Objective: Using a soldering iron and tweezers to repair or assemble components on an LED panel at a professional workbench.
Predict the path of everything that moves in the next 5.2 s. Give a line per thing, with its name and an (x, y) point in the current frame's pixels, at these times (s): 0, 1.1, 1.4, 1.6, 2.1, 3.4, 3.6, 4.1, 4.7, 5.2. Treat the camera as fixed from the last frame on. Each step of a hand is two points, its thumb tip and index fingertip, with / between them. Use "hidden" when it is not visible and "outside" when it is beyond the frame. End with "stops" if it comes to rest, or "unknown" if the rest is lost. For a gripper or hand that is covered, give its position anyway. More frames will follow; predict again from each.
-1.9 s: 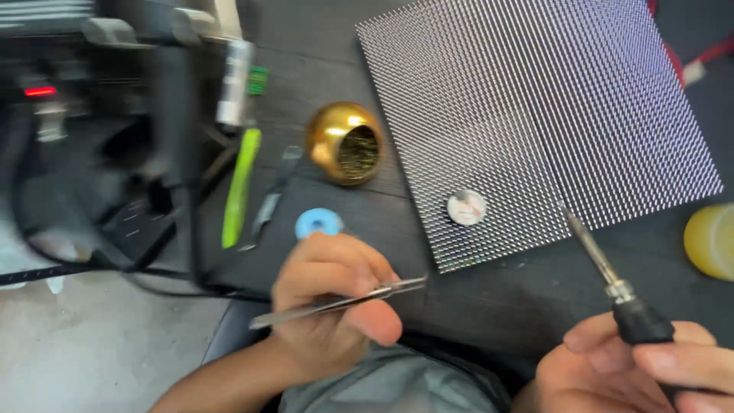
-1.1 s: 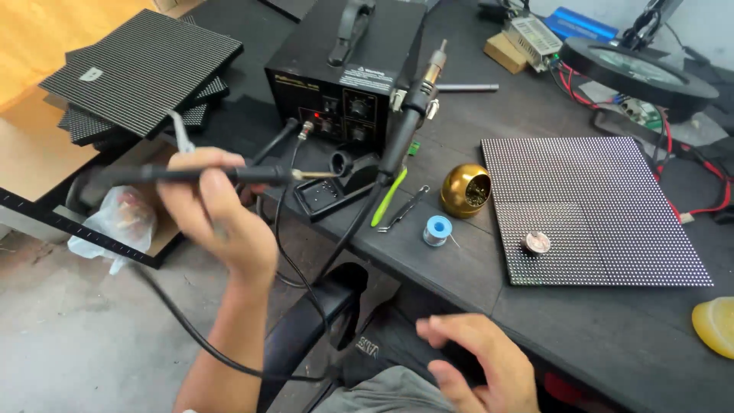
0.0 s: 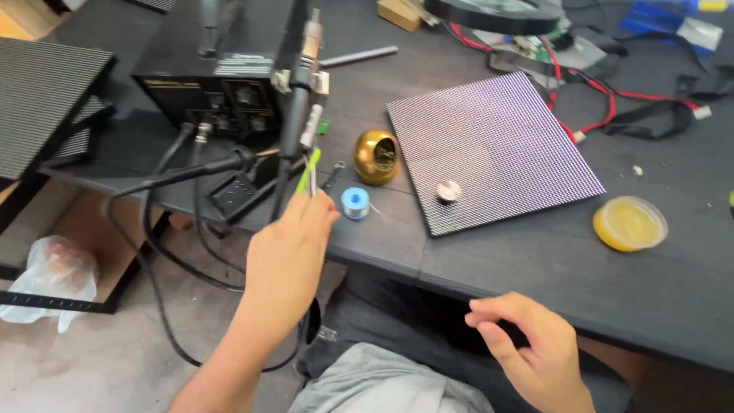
silver tweezers: (313, 181) (480, 223) (407, 179) (405, 171) (414, 188) (427, 195) stops
black tweezers with silver tips: (330, 180) (561, 287) (594, 289) (568, 255) (536, 248) stops
left hand: (335, 219)/(323, 215) (487, 260)/(487, 244) (431, 181)/(430, 174) (423, 169)/(431, 171) (431, 187)/(432, 175) (429, 188)/(439, 184) stops
right hand: (484, 323)/(475, 308) (552, 253)/(523, 249) (548, 249)/(533, 243) (524, 219)/(509, 206) (486, 209)/(484, 196) (480, 205)/(478, 192) (479, 205)/(479, 197) stops

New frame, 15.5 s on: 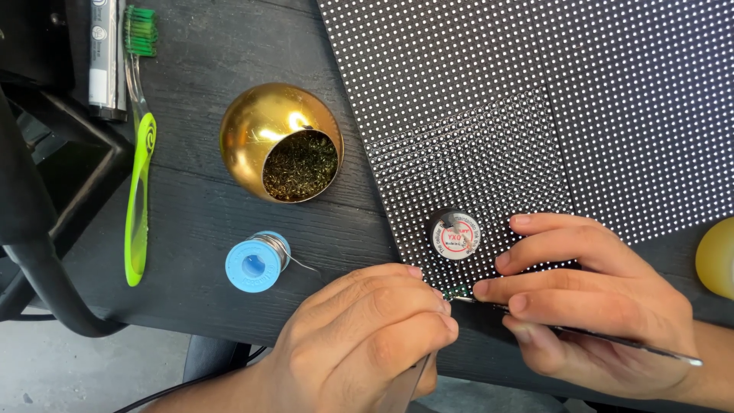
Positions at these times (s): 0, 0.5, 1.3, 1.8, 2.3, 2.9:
black tweezers with silver tips: (576, 330) (575, 330) (575, 334) (595, 324) (620, 334) (613, 324)
right hand: (520, 329)/(518, 308) (517, 332)/(519, 309) (521, 330)/(514, 313) (527, 322)/(527, 294) (571, 332)/(573, 318) (557, 321)/(562, 301)

